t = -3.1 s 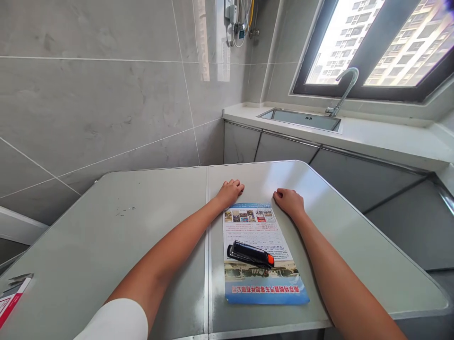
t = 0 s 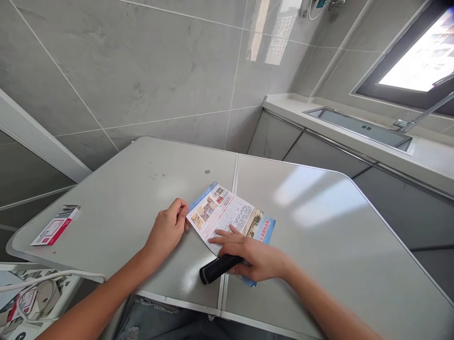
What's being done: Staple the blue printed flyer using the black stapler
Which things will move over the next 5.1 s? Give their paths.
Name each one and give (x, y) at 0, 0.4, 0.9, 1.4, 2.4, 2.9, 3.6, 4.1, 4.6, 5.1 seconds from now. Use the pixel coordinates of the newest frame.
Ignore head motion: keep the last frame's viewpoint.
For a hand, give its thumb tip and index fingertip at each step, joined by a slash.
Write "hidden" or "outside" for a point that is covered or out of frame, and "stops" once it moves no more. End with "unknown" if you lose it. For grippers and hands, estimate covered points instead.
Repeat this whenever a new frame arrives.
blue printed flyer: (231, 227) (220, 226) (219, 223) (234, 217) (225, 220) (219, 219) (198, 229) (189, 234) stops
black stapler: (223, 265) (210, 269) (248, 238) (256, 222) (253, 225) (247, 223) (231, 262) (202, 257) (200, 245) (200, 245)
left hand: (189, 208)/(188, 214) (180, 209)/(178, 215) (181, 212)/(178, 217) (219, 239)/(213, 231) (220, 262)/(237, 240) (223, 251)/(233, 237) (167, 238)/(179, 239) (192, 231)/(201, 213) (180, 215)/(191, 205) (199, 193)/(204, 188)
right hand: (231, 275)/(218, 266) (218, 280)/(206, 270) (252, 244)/(237, 229) (259, 228)/(246, 214) (256, 230)/(243, 218) (251, 228)/(240, 217) (236, 274)/(219, 257) (206, 272)/(195, 248) (198, 263)/(195, 243) (229, 221)/(235, 228)

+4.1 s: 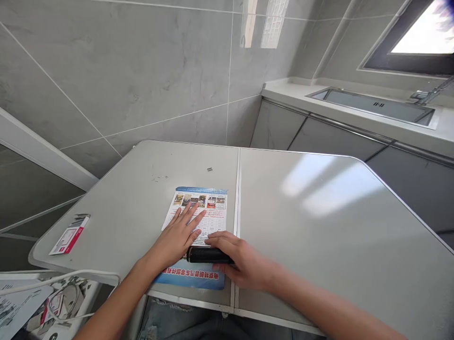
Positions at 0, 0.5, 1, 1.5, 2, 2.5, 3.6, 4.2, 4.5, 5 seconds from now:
blue printed flyer: (196, 233) (196, 231) (196, 231) (204, 231) (209, 225) (210, 224) (238, 222) (241, 222) (241, 216) (241, 216)
black stapler: (211, 255) (208, 244) (208, 244) (208, 243) (213, 236) (213, 231) (253, 231) (242, 226) (246, 227) (247, 234)
left hand: (199, 230)/(207, 211) (185, 215)/(196, 204) (203, 191)/(208, 186) (215, 186)/(217, 190) (218, 180)/(218, 185) (218, 181)/(221, 183) (245, 185)/(247, 185) (215, 204)/(229, 205) (215, 214)/(230, 210) (221, 222)/(230, 214)
right hand: (215, 271)/(203, 247) (207, 262)/(203, 242) (236, 217)/(242, 224) (228, 267)/(232, 260) (225, 252)/(225, 239) (222, 240)/(223, 233) (263, 243)/(256, 232) (248, 230)/(244, 223) (254, 227)/(247, 218) (265, 221)/(259, 215)

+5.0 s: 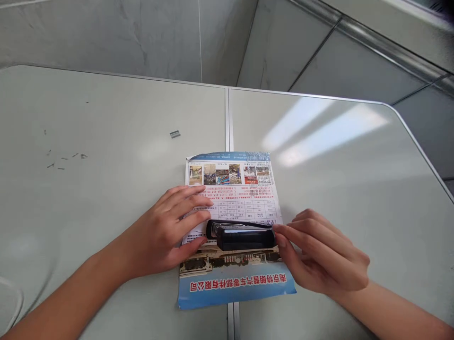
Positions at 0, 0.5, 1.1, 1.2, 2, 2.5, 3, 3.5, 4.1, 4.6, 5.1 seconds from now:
black stapler: (243, 235) (242, 236) (242, 234) (242, 233) (244, 233) (246, 231) (243, 229) (254, 226) (274, 218) (252, 236) (249, 244)
small strip of staples: hidden hidden hidden hidden hidden hidden hidden hidden hidden (183, 261) (277, 211)
left hand: (201, 235)/(216, 222) (204, 233)/(215, 223) (206, 235)/(215, 224) (208, 235)/(215, 224) (208, 237)/(213, 226) (210, 238)/(211, 226) (210, 244)/(215, 221) (223, 244)/(228, 204) (197, 205)/(206, 188) (194, 206)/(197, 183) (223, 278)/(235, 278)
right hand: (282, 238)/(276, 236) (282, 244)/(286, 261) (286, 241)/(294, 260) (286, 239)/(297, 260) (279, 244)/(300, 254) (266, 269)/(260, 232) (252, 245)/(245, 226) (264, 241)/(255, 265) (286, 233)/(284, 239) (260, 250)/(251, 237) (242, 280)/(232, 280)

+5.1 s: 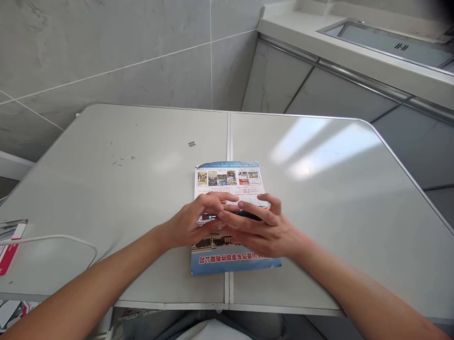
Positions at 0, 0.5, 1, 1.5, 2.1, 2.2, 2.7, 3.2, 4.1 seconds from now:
black stapler: (241, 216) (245, 214) (245, 214) (245, 214) (245, 214) (245, 214) (253, 201) (252, 201) (247, 219)
small strip of staples: (192, 144) (192, 144) (192, 144) (190, 150) (187, 161) (192, 165) (209, 180) hidden hidden
small strip of staples: (240, 174) (272, 169) (270, 158) stops
left hand: (220, 224)/(225, 214) (198, 182)/(198, 180) (189, 167)/(188, 168) (189, 150)/(195, 144) (185, 164)/(190, 159) (190, 165)/(195, 161) (207, 180)/(212, 181) (218, 197)/(223, 195) (227, 215)/(228, 208)
right hand: (233, 233)/(226, 232) (274, 177)/(268, 173) (273, 173)/(266, 173) (265, 175)/(261, 166) (269, 182)/(262, 176) (259, 210)/(250, 197) (251, 205)/(249, 194) (249, 204)/(248, 194) (249, 223)/(243, 214)

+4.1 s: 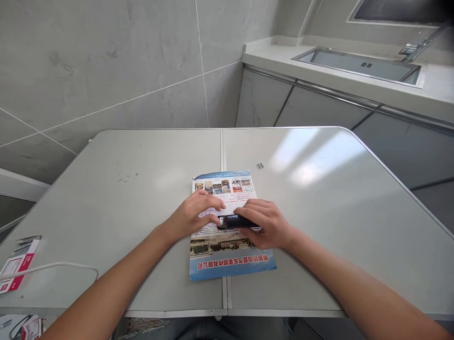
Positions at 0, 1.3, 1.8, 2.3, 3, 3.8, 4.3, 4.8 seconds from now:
black stapler: (240, 222) (275, 202) (270, 195) (270, 195) (267, 198) (278, 173) (244, 226) (270, 222)
left hand: (221, 219)/(222, 213) (222, 222)/(229, 204) (222, 223)/(229, 207) (222, 225)/(230, 207) (223, 224)/(229, 208) (220, 212)/(224, 201) (200, 185)/(202, 186) (202, 187)/(203, 190)
right hand: (242, 226)/(235, 218) (268, 206)/(257, 201) (264, 198)/(257, 195) (264, 198)/(252, 191) (254, 203)/(251, 188) (276, 181)/(283, 182) (251, 235)/(252, 231) (285, 203)/(296, 205)

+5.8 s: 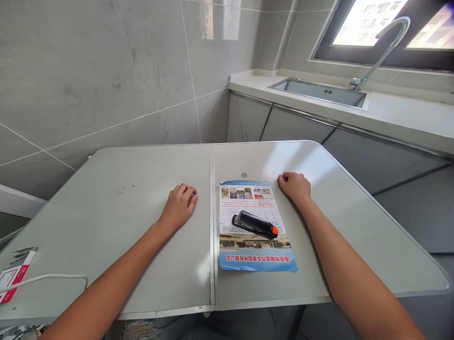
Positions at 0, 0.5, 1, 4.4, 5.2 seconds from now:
blue printed flyer: (253, 224) (253, 224) (248, 219) (180, 237) (180, 237)
black stapler: (255, 226) (251, 222) (251, 215) (179, 239) (179, 239)
small strip of staples: (244, 175) (218, 175) (192, 175) (182, 183) (182, 183)
left hand: (194, 196)/(197, 196) (241, 176)/(246, 174) (193, 175)/(196, 176) (169, 194)/(171, 193) (169, 194)/(172, 193)
right hand: (282, 177)/(283, 185) (257, 240)/(246, 221) (256, 220)/(240, 212) unknown

